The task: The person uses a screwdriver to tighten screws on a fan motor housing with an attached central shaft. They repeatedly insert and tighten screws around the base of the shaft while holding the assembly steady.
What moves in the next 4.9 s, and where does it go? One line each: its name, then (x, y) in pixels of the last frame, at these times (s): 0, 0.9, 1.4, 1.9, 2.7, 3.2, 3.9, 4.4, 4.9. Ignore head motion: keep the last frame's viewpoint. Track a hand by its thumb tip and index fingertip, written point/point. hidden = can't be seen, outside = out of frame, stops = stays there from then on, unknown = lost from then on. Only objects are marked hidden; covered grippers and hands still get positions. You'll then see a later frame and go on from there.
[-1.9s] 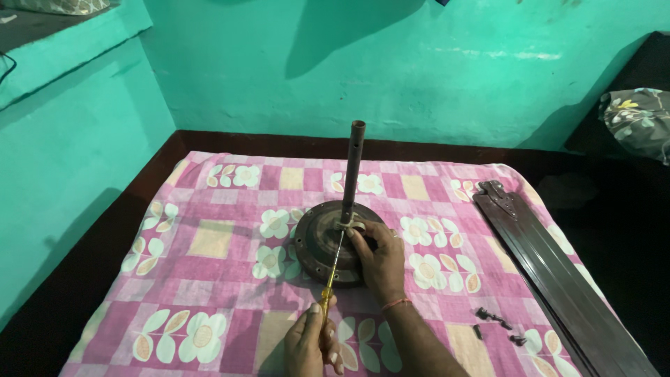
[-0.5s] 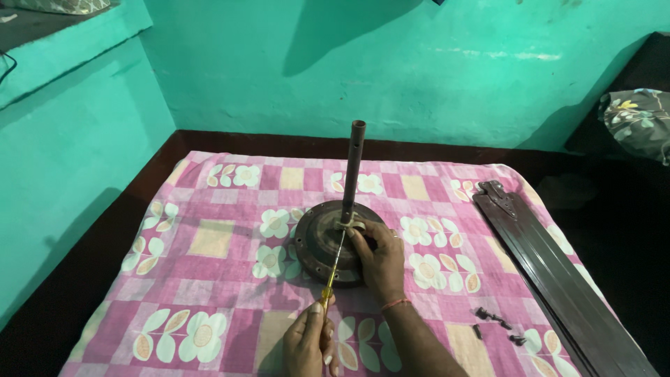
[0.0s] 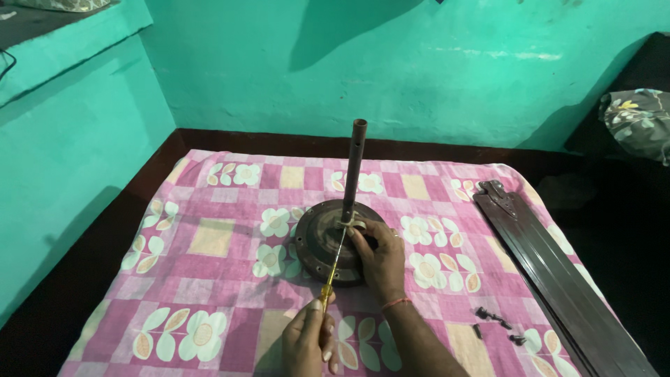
left hand: (317, 305)/(334, 298) (313, 303)/(335, 299) (332, 305)/(339, 302) (327, 311)/(316, 287) (319, 308)/(320, 290) stops

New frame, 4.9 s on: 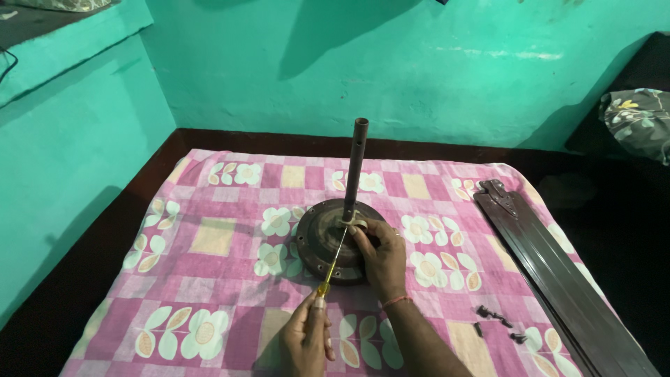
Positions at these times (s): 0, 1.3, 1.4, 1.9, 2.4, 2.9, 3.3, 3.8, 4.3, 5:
left hand: (320, 306)/(322, 289) (332, 298)/(346, 315) (334, 301)/(343, 297) (330, 303)/(321, 282) (337, 298)/(331, 284) (328, 297)/(324, 278) (330, 294)/(318, 272) (328, 288)/(317, 271) (328, 289)/(319, 268) (322, 288)/(331, 285)

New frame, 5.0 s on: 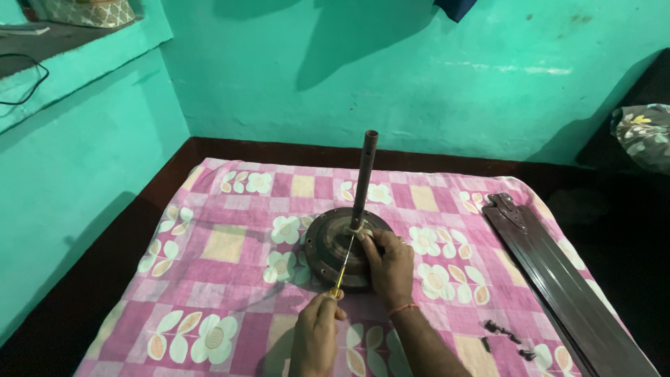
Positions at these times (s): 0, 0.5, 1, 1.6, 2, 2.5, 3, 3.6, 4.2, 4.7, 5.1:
left hand: (332, 298)/(341, 295) (336, 298)/(329, 283) (336, 299)/(323, 271) (341, 301)/(339, 275) (332, 292)/(331, 274) (328, 290)/(319, 279) (332, 296)/(333, 279) (327, 297)/(320, 276) (332, 295)/(321, 279) (333, 300)/(334, 289) (333, 292)/(329, 281)

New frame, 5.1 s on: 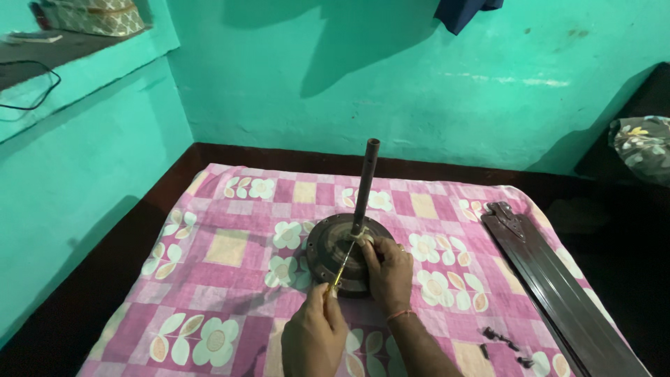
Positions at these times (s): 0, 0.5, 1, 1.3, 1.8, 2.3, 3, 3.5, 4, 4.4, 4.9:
right hand: (361, 242)/(368, 244) (361, 244)/(368, 244) (360, 244)/(366, 243) (361, 244)/(366, 243) (361, 244)/(367, 242) (360, 245)/(366, 243) (361, 245)/(366, 243) (360, 244)/(365, 241) (359, 246)/(363, 232) stops

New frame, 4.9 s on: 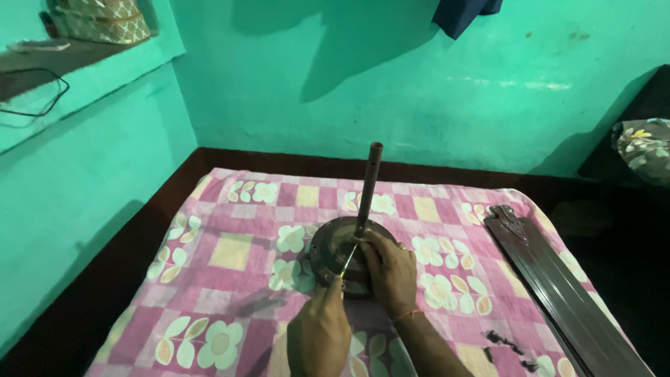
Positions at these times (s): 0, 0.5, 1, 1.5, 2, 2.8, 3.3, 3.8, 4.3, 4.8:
yellow-handled screwdriver: (340, 276) (342, 285) (345, 276) (344, 282) (340, 288) (343, 270) (315, 284) (298, 295) (299, 300) (302, 300)
left hand: (338, 296)/(338, 277) (345, 299)/(347, 277) (345, 298)/(344, 274) (344, 290)/(343, 274) (347, 282)/(347, 269) (346, 285)/(344, 270) (321, 292)/(313, 274) (303, 310)/(298, 288) (304, 314)/(298, 290) (305, 315)/(298, 294)
right hand: (364, 247)/(363, 235) (362, 246)/(370, 228) (364, 246)/(369, 242) (365, 246)/(371, 243) (365, 247)/(369, 242) (364, 247)/(368, 242) (371, 259)/(386, 234) (406, 323)/(408, 298) (508, 337)/(509, 335) (498, 339)/(506, 337)

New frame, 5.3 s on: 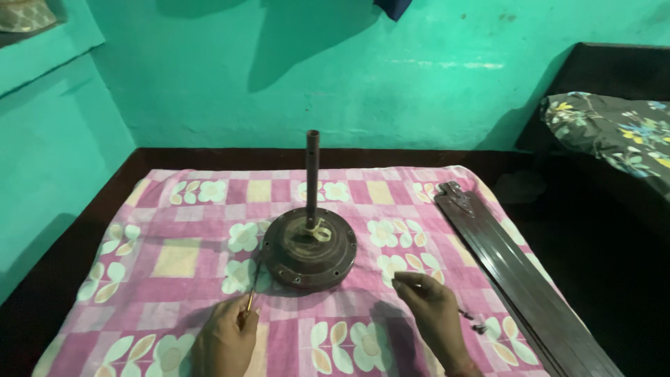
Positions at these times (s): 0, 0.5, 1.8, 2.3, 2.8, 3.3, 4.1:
yellow-handled screwdriver: (250, 298) (257, 288) (289, 322) (293, 323) (269, 350) (289, 336) (341, 205)
small dark screw: (395, 282) hidden (356, 248) (349, 246) (352, 249) stops
left hand: (253, 311)/(247, 294) (274, 276)/(273, 277) (300, 286)/(302, 295) (303, 285)/(306, 299) (274, 332)/(277, 326) (280, 348)/(271, 338) (344, 207)/(333, 173)
right hand: (398, 285)/(398, 276) (362, 237)/(360, 231) (360, 249)/(358, 244) (357, 253)/(353, 246) stops

